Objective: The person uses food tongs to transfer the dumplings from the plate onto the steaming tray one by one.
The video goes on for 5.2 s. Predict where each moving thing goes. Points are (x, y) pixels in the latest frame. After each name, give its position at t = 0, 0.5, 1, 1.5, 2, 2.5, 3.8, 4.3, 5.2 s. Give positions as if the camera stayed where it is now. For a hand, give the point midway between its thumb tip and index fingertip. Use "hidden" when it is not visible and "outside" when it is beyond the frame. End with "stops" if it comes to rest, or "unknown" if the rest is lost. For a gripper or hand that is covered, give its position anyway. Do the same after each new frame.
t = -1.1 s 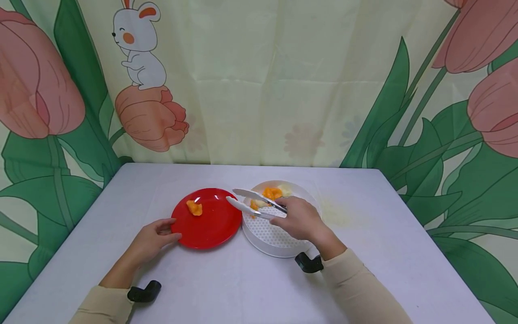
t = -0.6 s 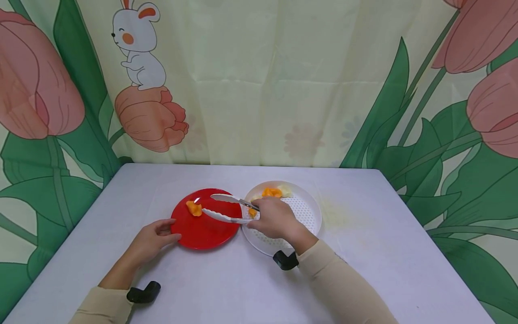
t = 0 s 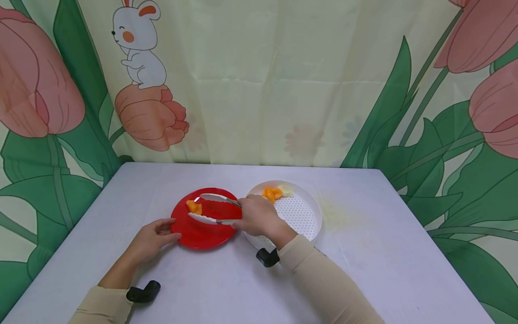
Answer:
metal food tongs: (221, 211) (220, 212) (222, 210) (227, 206) (240, 201) (263, 199) (300, 213) (298, 220) (296, 217)
orange dumpling: (194, 207) (194, 207) (196, 203) (201, 196) (211, 190) (234, 183) (269, 196) (268, 205) (267, 214)
right hand: (237, 219) (235, 221) (237, 219) (246, 215) (258, 212) (280, 207) (319, 219) (318, 225) (313, 224)

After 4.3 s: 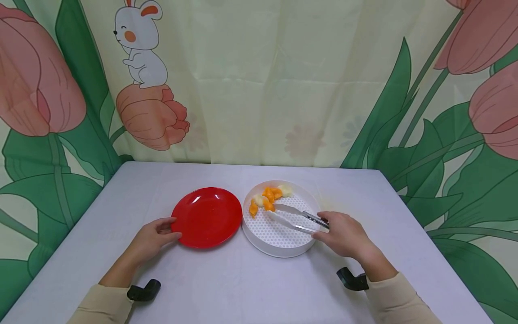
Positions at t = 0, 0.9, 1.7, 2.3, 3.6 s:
metal food tongs: (298, 220) (297, 217) (274, 218) (246, 233) (230, 247)
right hand: (318, 225) (314, 224) (284, 227) (255, 241) (234, 258)

